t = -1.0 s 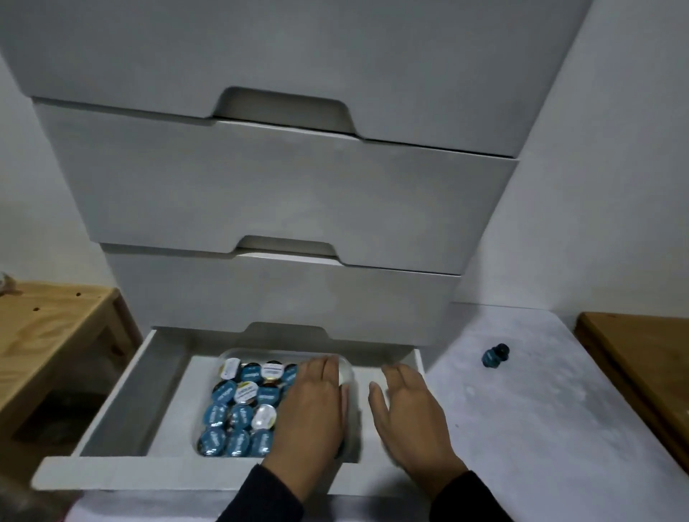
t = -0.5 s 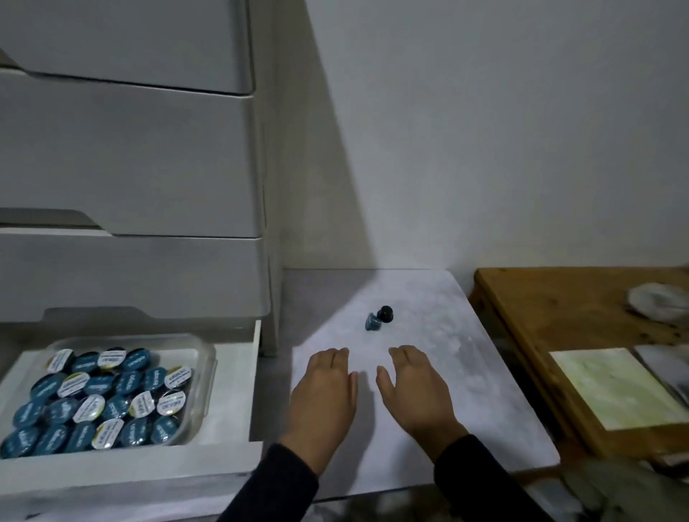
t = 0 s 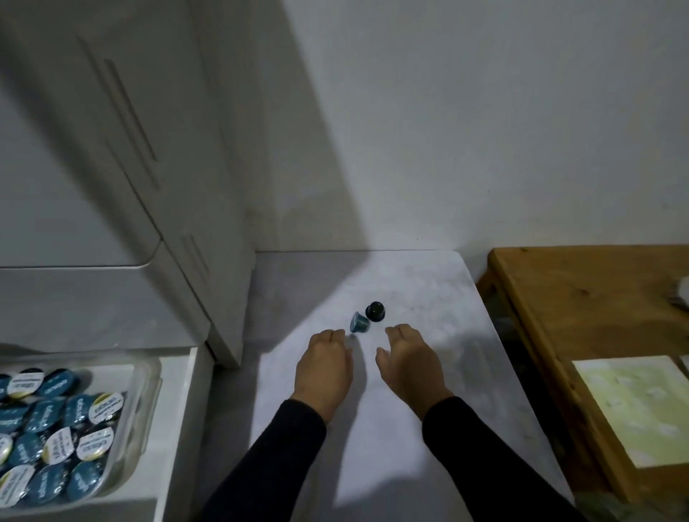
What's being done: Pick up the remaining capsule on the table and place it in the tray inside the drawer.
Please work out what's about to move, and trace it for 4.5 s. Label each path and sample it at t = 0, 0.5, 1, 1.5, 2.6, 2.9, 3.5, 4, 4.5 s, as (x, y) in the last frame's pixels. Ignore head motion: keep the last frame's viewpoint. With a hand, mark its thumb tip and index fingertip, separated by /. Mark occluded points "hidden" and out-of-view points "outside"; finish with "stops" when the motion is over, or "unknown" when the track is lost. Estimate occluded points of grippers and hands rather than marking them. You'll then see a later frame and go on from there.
teal coffee capsule: (358, 323) (359, 318) (350, 322) (354, 321) (159, 397) (54, 399) (73, 380) (84, 374) (85, 372)
dark coffee capsule with teal lid: (375, 311) (373, 312) (379, 311) (375, 315) (223, 382) (87, 412) (113, 373) (111, 370) (120, 368)
left hand: (345, 341)/(344, 326) (363, 318)/(374, 310) (367, 318)/(362, 302) (345, 318)/(355, 305) (138, 409)/(146, 386) (24, 410)/(42, 392) (53, 374)/(68, 372) (60, 367)/(81, 363) (65, 374)/(78, 375)
right hand: (386, 355)/(391, 355) (376, 316)/(370, 302) (385, 306)/(381, 301) (382, 312)/(376, 305) (242, 394)/(230, 383) (111, 414)/(83, 411) (122, 382)/(102, 375) (116, 364)/(102, 374) (109, 413)/(95, 412)

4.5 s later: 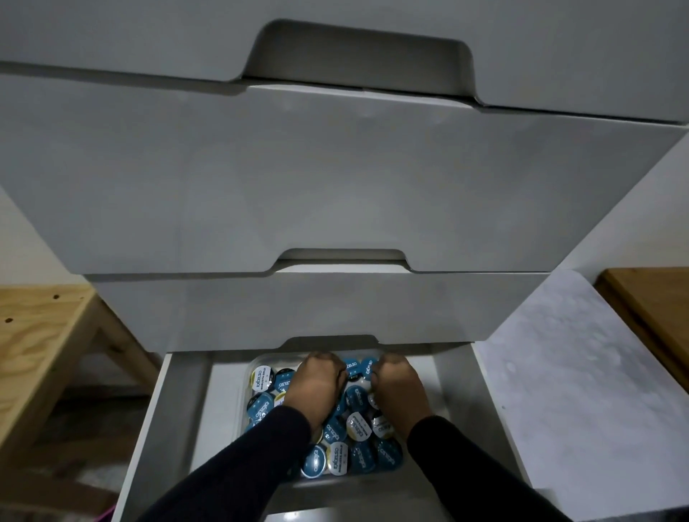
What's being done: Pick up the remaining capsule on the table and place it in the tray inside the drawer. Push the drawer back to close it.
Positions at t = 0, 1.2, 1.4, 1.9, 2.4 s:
teal coffee capsule: (352, 368) (352, 419) (352, 419) hidden hidden
dark coffee capsule with teal lid: (368, 366) (373, 419) (373, 419) hidden hidden
white plastic drawer: (323, 447) (323, 447) (326, 465) (329, 400) (327, 342)
left hand: (344, 369)/(345, 371) outside outside (278, 463)/(178, 461) (282, 377)/(201, 370)
right hand: (383, 403)/(375, 401) outside outside (382, 454)/(458, 441) (373, 374)/(435, 361)

